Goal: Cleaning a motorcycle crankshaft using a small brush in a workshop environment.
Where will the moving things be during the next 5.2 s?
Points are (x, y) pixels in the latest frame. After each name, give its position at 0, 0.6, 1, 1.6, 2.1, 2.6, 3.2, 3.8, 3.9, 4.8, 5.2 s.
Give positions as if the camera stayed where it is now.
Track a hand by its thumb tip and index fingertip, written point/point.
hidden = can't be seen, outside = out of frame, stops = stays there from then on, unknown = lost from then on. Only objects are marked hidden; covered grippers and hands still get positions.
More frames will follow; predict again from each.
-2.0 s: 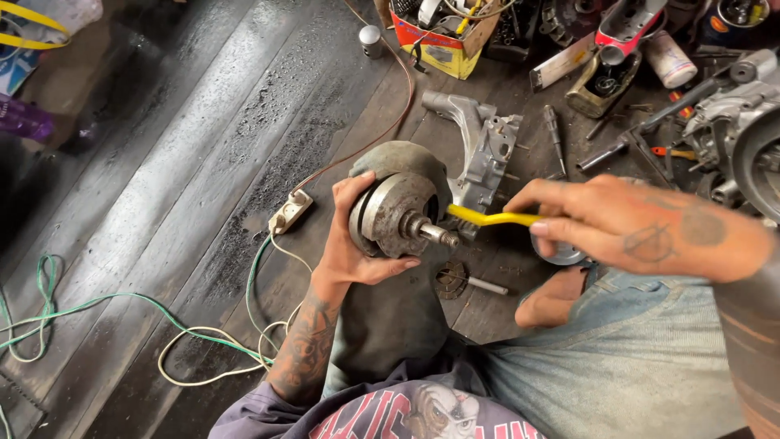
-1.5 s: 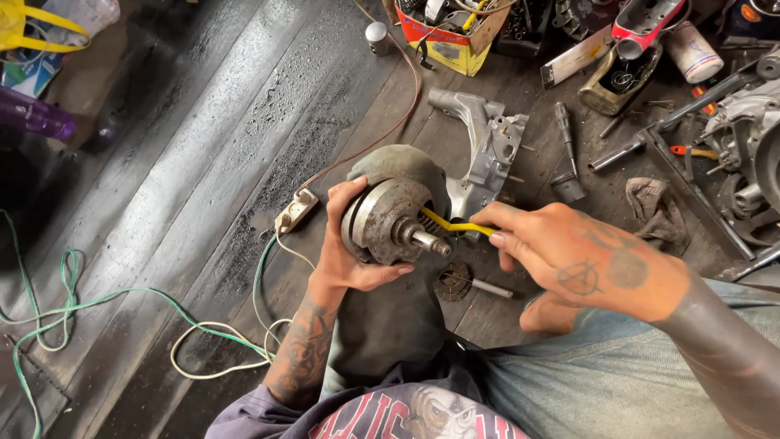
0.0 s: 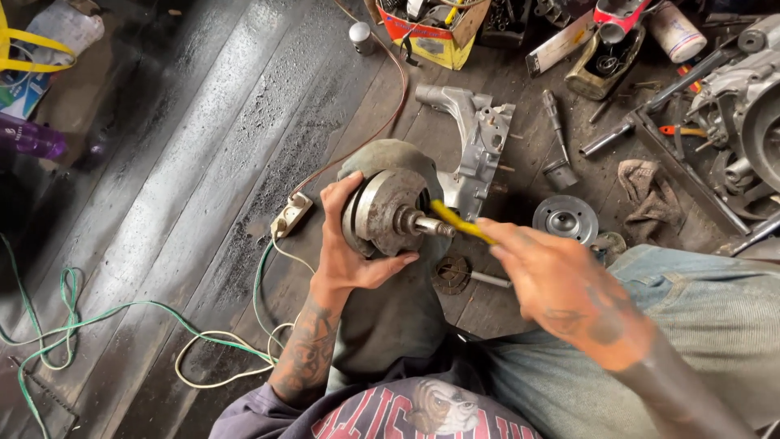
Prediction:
small yellow wire brush: (485, 237) (467, 248) (468, 255) (468, 218) (472, 252) (499, 250) (572, 188) (513, 158) (517, 173) (509, 197) (501, 164)
left hand: (413, 254)/(359, 175) (431, 257)/(365, 169) (431, 254)/(365, 167) (432, 249)/(365, 171) (426, 251)/(363, 171) (420, 255)/(358, 177) (422, 252)/(365, 166) (422, 254)/(366, 174) (422, 256)/(367, 175) (424, 255)/(370, 169) (422, 248)/(366, 164)
right hand: (503, 260)/(479, 226) (483, 274)/(464, 237) (477, 278)/(464, 244) (484, 244)/(472, 207) (480, 275)/(473, 237) (512, 266)/(490, 237) (563, 202)/(543, 180) (487, 173)/(467, 169) (489, 193)/(477, 187) (468, 210)/(476, 207) (469, 182)/(475, 176)

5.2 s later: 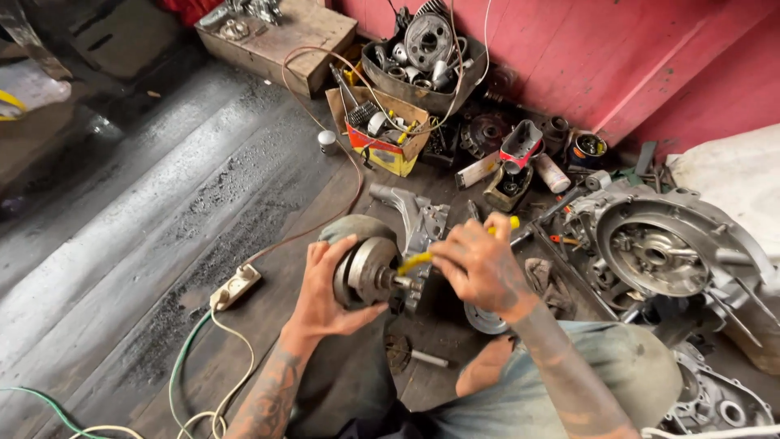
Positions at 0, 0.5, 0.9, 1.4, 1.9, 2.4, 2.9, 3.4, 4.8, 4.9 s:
metal motorcycle crankshaft: (370, 271) (369, 254) (368, 246) (367, 249) (382, 251) (383, 247) (384, 247) stops
small yellow wire brush: (453, 246) (446, 228) (439, 224) (429, 213) (448, 221) (445, 227) (447, 232) (456, 220) (453, 232) (458, 220)
left hand: (390, 309)/(354, 234) (382, 286)/(361, 215) (376, 274)/(361, 210) (375, 275)/(361, 216) (388, 273)/(380, 218) (387, 271)/(378, 215) (390, 271)/(380, 216) (393, 271)/(381, 215) (398, 268)/(387, 214) (399, 268)/(386, 214)
right hand: (430, 257)/(434, 253) (419, 251)/(425, 246) (411, 244)/(420, 238) (390, 232)/(412, 233) (418, 226)/(434, 231) (415, 229)/(428, 238) (415, 231)/(430, 240) (427, 216)/(437, 227) (421, 227)/(436, 238) (427, 214)/(440, 227)

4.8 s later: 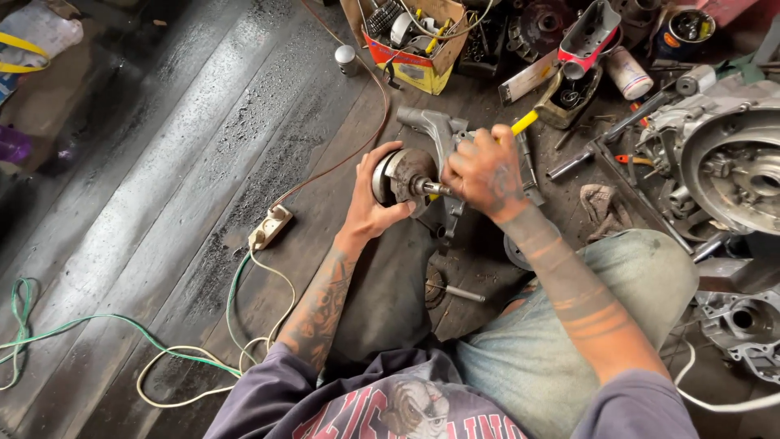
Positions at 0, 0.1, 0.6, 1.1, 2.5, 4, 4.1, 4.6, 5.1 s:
metal motorcycle crankshaft: (406, 178) (406, 180) (404, 178) (405, 175) (395, 169) (451, 163) (448, 163) (465, 196) (469, 191)
small yellow wire brush: (481, 157) (488, 142) (482, 163) (487, 159) (518, 134) (609, 186) (582, 187) (618, 163) (609, 218)
left hand: (415, 206)/(402, 142) (416, 205)/(400, 142) (413, 204)/(399, 141) (414, 200)/(399, 136) (383, 169)/(389, 142) (421, 132)/(462, 150) (416, 132)/(464, 143) (429, 172)/(473, 179) (462, 197)/(471, 151)
right hand: (442, 155)/(462, 166) (450, 137)/(466, 153) (441, 163)/(463, 176) (444, 155)/(465, 168) (508, 129)/(512, 140) (560, 219)/(584, 162) (536, 214)/(559, 161) (584, 187)/(592, 164) (538, 215)/(547, 224)

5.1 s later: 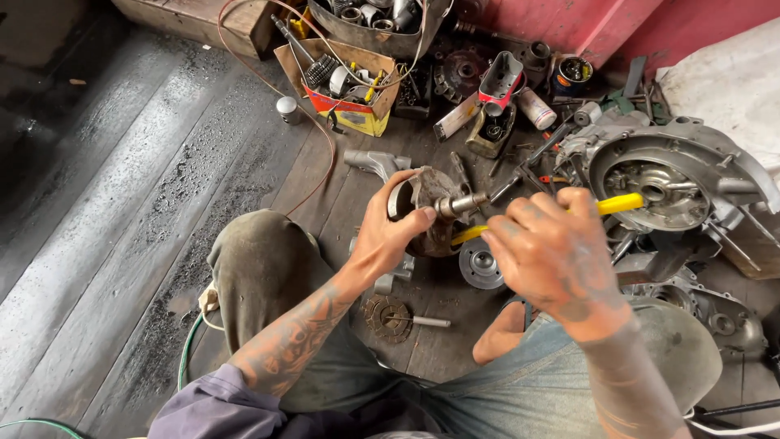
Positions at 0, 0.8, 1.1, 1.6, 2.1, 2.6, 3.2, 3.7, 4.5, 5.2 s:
metal motorcycle crankshaft: (429, 211) (418, 206) (416, 209) (422, 216) (430, 223) (429, 223) (425, 220) (414, 221) (440, 252) (437, 263)
small yellow wire brush: (546, 219) (534, 206) (534, 203) (545, 193) (520, 211) (561, 185) (555, 188) (571, 191) (533, 187) (504, 222)
left hand: (425, 216)/(425, 178) (427, 215)/(417, 169) (420, 218)/(416, 177) (415, 198)/(409, 184) (404, 202)/(424, 209) (400, 194)/(428, 213) (395, 217)/(425, 179) (376, 216)/(417, 183) (418, 206)/(440, 219) (430, 273)/(424, 224)
right hand: (490, 224)/(499, 231) (473, 213)/(486, 216) (479, 210)/(486, 214) (487, 204)/(492, 207) (470, 229)/(475, 225) (504, 189)/(508, 196) (501, 196)/(510, 199) (526, 193)/(535, 208) (488, 194)/(514, 214) (458, 231)/(490, 250)

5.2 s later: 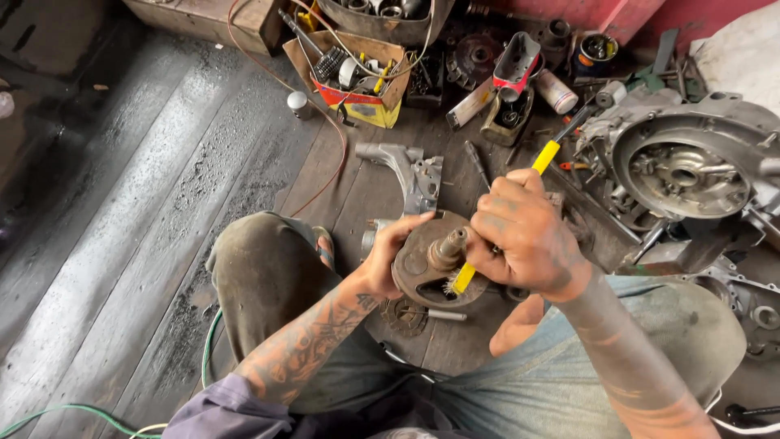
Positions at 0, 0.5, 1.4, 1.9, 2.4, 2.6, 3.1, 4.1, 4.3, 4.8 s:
metal motorcycle crankshaft: (440, 259) (433, 253) (433, 248) (435, 251) (428, 251) (434, 250) (439, 251) (454, 279) stops
small yellow wire brush: (506, 217) (511, 217) (535, 197) (522, 210) (514, 230) (523, 218) (528, 202) (512, 194) (502, 198) (488, 203)
left hand: (433, 269)/(426, 220) (424, 210)/(441, 227) (434, 268)/(414, 208) (432, 273)/(418, 210) (431, 269)/(410, 210) (433, 262)/(418, 209) (436, 269)/(418, 212) (448, 214)/(455, 221) (449, 213)/(455, 221) (458, 217)/(459, 226)
right hand: (459, 227)/(493, 246) (466, 233)/(491, 248) (490, 213)/(517, 225) (481, 225)/(501, 240) (472, 243)/(500, 261) (475, 236)/(492, 246) (482, 213)/(507, 226) (466, 198)/(500, 221) (457, 202)/(491, 227) (445, 213)/(479, 227)

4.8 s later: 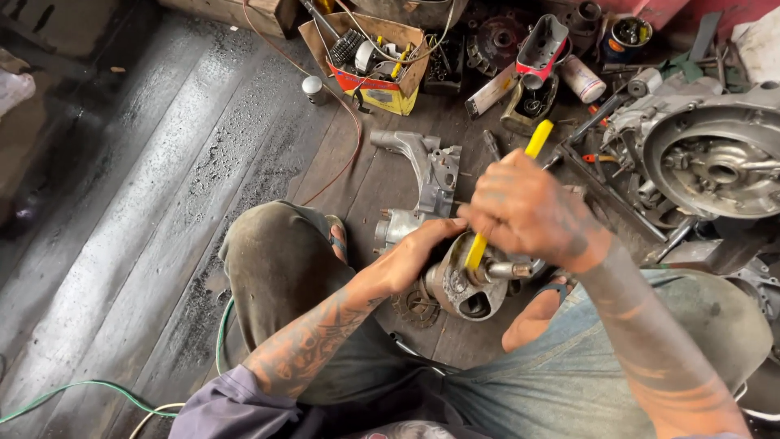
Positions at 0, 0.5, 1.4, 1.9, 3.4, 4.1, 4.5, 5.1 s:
metal motorcycle crankshaft: (468, 277) (466, 274) (450, 199) (450, 205) (455, 225) (448, 216) (444, 211) (447, 203)
small yellow wire brush: (506, 198) (510, 191) (553, 179) (527, 194) (538, 179) (527, 197) (544, 188) (545, 181)
left hand: (473, 211)/(474, 220) (472, 210)/(467, 220) (404, 181)/(429, 170) (426, 204)/(445, 166) (419, 200)/(462, 201) (420, 203)/(443, 186) (412, 204)/(435, 174) (426, 199)/(425, 166)
right hand: (460, 207)/(495, 222) (467, 199)/(499, 216) (524, 194)/(520, 180) (478, 211)/(477, 206) (492, 205)/(493, 211) (470, 212)/(483, 211) (486, 200)/(498, 199) (492, 191)/(500, 191)

